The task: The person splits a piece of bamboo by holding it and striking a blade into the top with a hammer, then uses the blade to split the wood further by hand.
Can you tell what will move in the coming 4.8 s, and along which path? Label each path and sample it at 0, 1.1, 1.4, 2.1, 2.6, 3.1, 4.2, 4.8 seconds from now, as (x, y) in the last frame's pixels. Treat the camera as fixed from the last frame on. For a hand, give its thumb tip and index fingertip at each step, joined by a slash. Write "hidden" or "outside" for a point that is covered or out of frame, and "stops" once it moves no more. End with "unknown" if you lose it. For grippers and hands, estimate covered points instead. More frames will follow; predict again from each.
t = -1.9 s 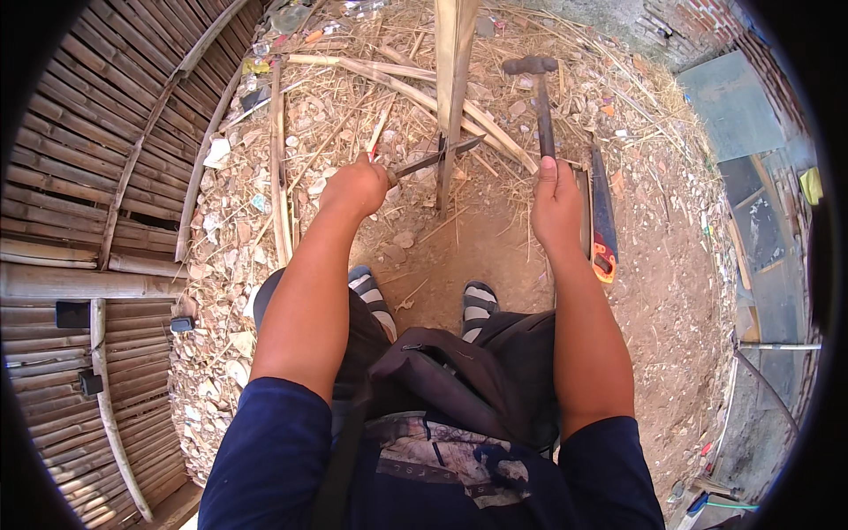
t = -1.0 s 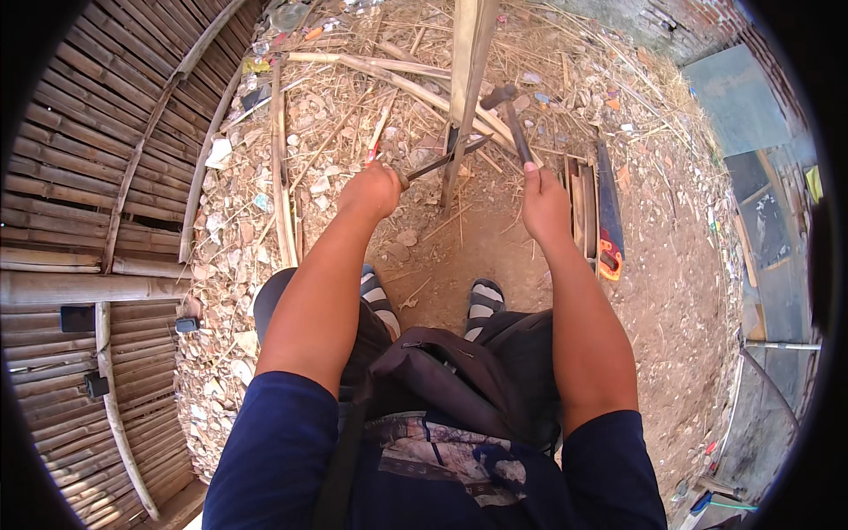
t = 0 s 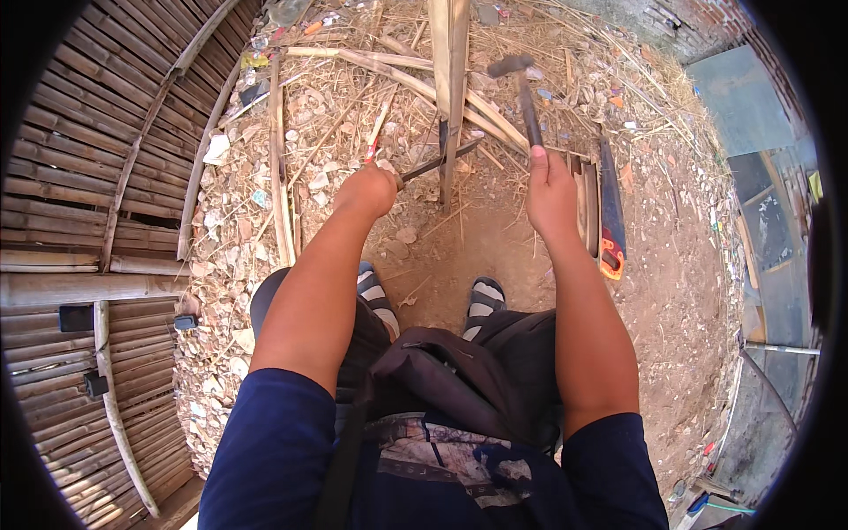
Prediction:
machete with wooden handle: (421, 168) (414, 166) (420, 165) (420, 169) (425, 177) (423, 188) (427, 192) (426, 185)
hammer: (527, 106) (483, 166) (524, 129) (508, 183) (485, 168) (472, 175) (521, 116) (533, 106)
split bamboo piece with dark patch: (450, 79) (427, 85) (433, 85) (425, 92) (443, 89) (450, 92) (464, 100) (443, 99)
left hand: (392, 175)/(377, 179) (375, 173)/(368, 182) (411, 185)/(372, 164) (386, 209)/(377, 199) (398, 209)/(388, 199) (391, 216)/(385, 209) (392, 222)/(389, 217) (397, 219)/(391, 217)
right hand: (534, 150)/(536, 169) (490, 189)/(500, 203) (528, 158)/(528, 182) (517, 202)/(528, 216) (493, 191)/(505, 204) (484, 197)/(495, 211) (521, 151)/(525, 169) (529, 142)/(527, 162)

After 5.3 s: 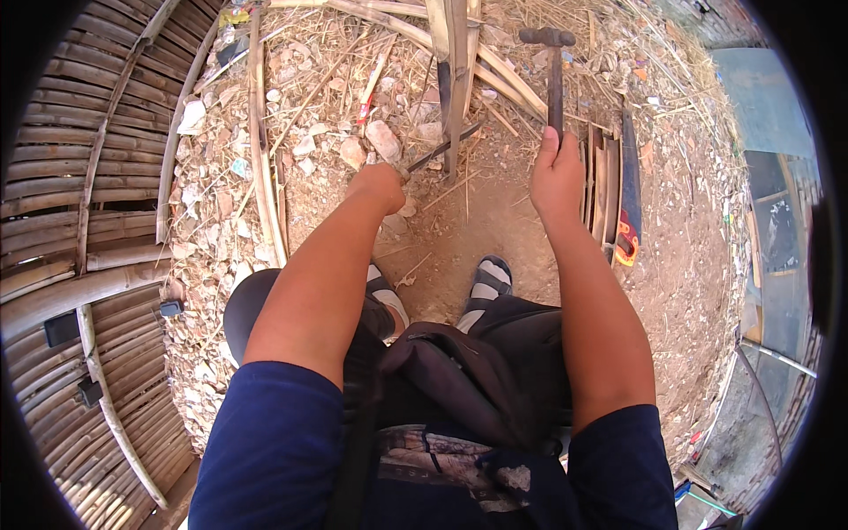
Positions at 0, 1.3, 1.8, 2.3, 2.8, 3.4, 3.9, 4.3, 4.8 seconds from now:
machete with wooden handle: (428, 158) (422, 171) (478, 53) (556, 127) (564, 135) (550, 125) (554, 128) stops
hammer: (555, 83) (587, 132) (620, 121) (629, 143) (642, 135) (633, 121) (634, 129) stops
split bamboo piece with dark patch: (454, 60) (400, 70) (400, 70) (400, 70) (399, 81) (398, 76) (410, 96) stops
left hand: (392, 194)/(384, 191) (383, 197)/(370, 203) (492, 103)/(481, 106) (554, 119)/(507, 125) (459, 153)/(398, 146) (456, 152)/(402, 141) (469, 199)/(425, 186) (475, 189)/(425, 173) (469, 182)/(420, 176)
right hand: (543, 128)/(545, 145) (584, 151)/(567, 172) (575, 150)/(573, 166) (590, 183)/(599, 183) (609, 175)/(624, 184) (598, 163)/(615, 172) stops

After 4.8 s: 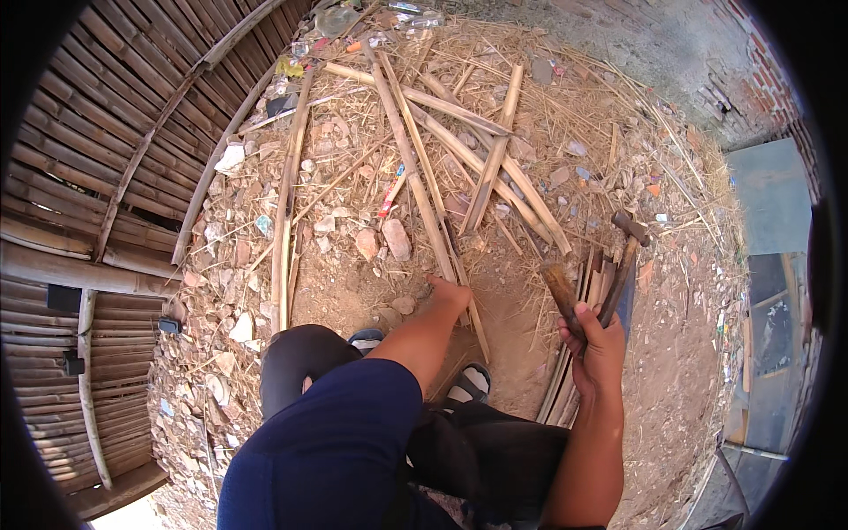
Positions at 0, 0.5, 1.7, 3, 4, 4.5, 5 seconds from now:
machete with wooden handle: (547, 265) (547, 263) (536, 263) (533, 274) (580, 270) (558, 210) (541, 173)
hammer: (623, 270) (620, 269) (613, 266) (622, 288) (680, 316) (624, 198) (612, 168)
split bamboo piece with dark patch: (423, 196) (428, 199) (425, 204) (252, 205) (275, 196) stops
left hand: (466, 291)/(423, 276) (471, 289)/(426, 271) (458, 279)/(413, 272) (254, 274)/(208, 265) (378, 449)/(374, 410) (398, 364)/(396, 339) (353, 350)/(353, 342)
right hand: (579, 304)/(593, 311) (581, 306)/(595, 313) (573, 302)/(588, 310) (572, 303)/(579, 310) (619, 336)/(623, 339) (595, 252)/(609, 257) (582, 212)/(594, 221)

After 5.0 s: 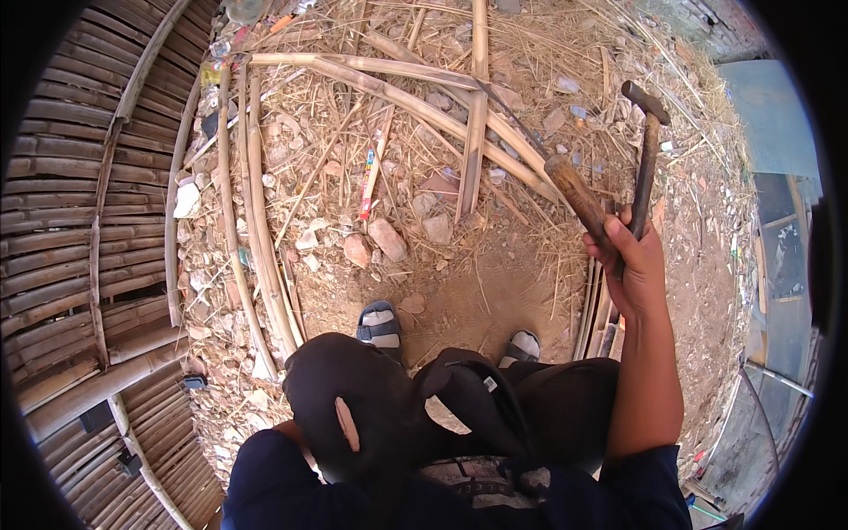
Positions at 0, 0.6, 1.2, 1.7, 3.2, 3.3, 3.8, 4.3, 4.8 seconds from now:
machete with wooden handle: (551, 162) (619, 235) (632, 262) (619, 272) (225, 248) (243, 246) (273, 242) (273, 240) (284, 237)
hammer: (647, 162) (682, 189) (672, 170) (652, 174) (411, 237) stops
left hand: (376, 375)/(373, 363) (271, 398)/(269, 387) (384, 504)/(375, 504) (381, 512)/(378, 505) (301, 288)/(308, 285) (322, 285)/(326, 283) (351, 291)/(354, 286) (350, 290)/(352, 282) (357, 289)/(359, 280)
right hand: (610, 218)/(621, 218) (656, 279)/(650, 275) (659, 292)/(649, 275) (639, 288)/(637, 278) (551, 465)/(540, 454) (544, 454)/(534, 441) (540, 452)/(532, 438) (538, 468)/(533, 455) (545, 460)/(539, 446)

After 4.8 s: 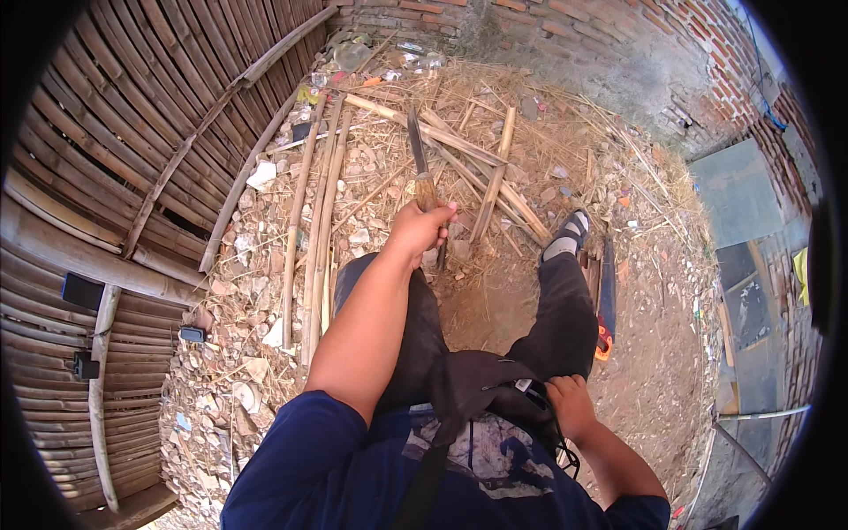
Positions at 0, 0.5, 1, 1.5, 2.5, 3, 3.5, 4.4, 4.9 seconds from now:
machete with wooden handle: (421, 170) (421, 171) (417, 168) (428, 167) (559, 232) (572, 238) (571, 245) (483, 199) (436, 170)
left hand: (453, 205)/(449, 209) (452, 204)/(448, 210) (448, 204)/(445, 207) (456, 210)/(452, 209) (473, 446)/(526, 433) outside unknown
right hand: (549, 404)/(542, 392) (550, 404)/(551, 389) (531, 414)/(545, 402) outside (553, 262)/(548, 265) (561, 259)/(557, 265) (563, 266)/(558, 270) (491, 257)/(499, 232) (479, 219)/(487, 227)

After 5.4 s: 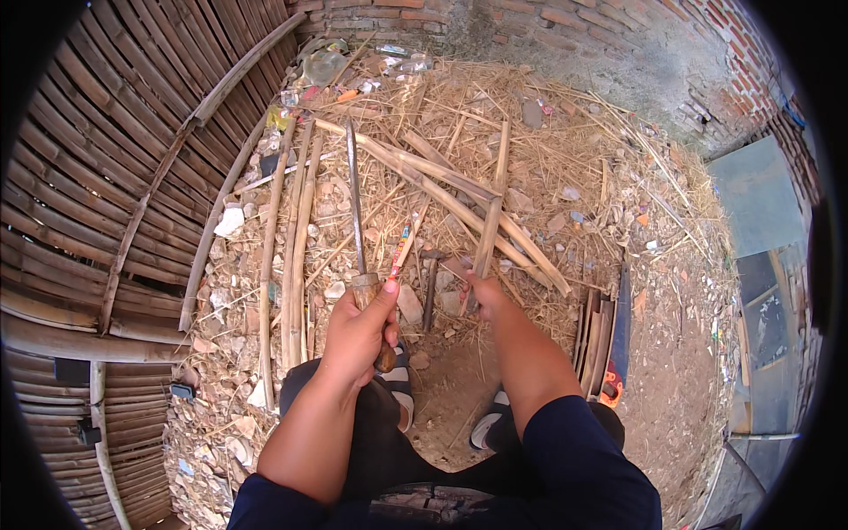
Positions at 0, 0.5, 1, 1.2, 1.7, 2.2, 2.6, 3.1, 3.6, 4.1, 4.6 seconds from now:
machete with wooden handle: (360, 252) (386, 232) (253, 118) (196, 111) (198, 97) (287, 147) (326, 198) (327, 227) (330, 225) (416, 165) (407, 161)
pale bamboo slat: (494, 212) (557, 143) (455, 132) (429, 139) (424, 142) (430, 173) (463, 154) (484, 148) (495, 208) (528, 174) (522, 174)
left hand: (392, 282)/(385, 306) (427, 285)/(410, 287) (311, 228)/(287, 222) (238, 225)/(227, 216) (171, 142)/(219, 187) (260, 204)/(280, 250) (346, 290)/(326, 291) (325, 283)/(354, 303) (381, 204)/(366, 263) (390, 288)/(358, 304) (377, 295)/(351, 274)
right hand: (465, 276)/(465, 279) (517, 281)/(524, 275) (472, 303)/(481, 298) (466, 302)/(474, 297) (458, 296)/(468, 293) (455, 307)/(471, 293) (458, 268)/(468, 249) (455, 242)/(457, 232) (497, 243)/(507, 240) (410, 329)/(414, 322) (431, 333)/(439, 328)

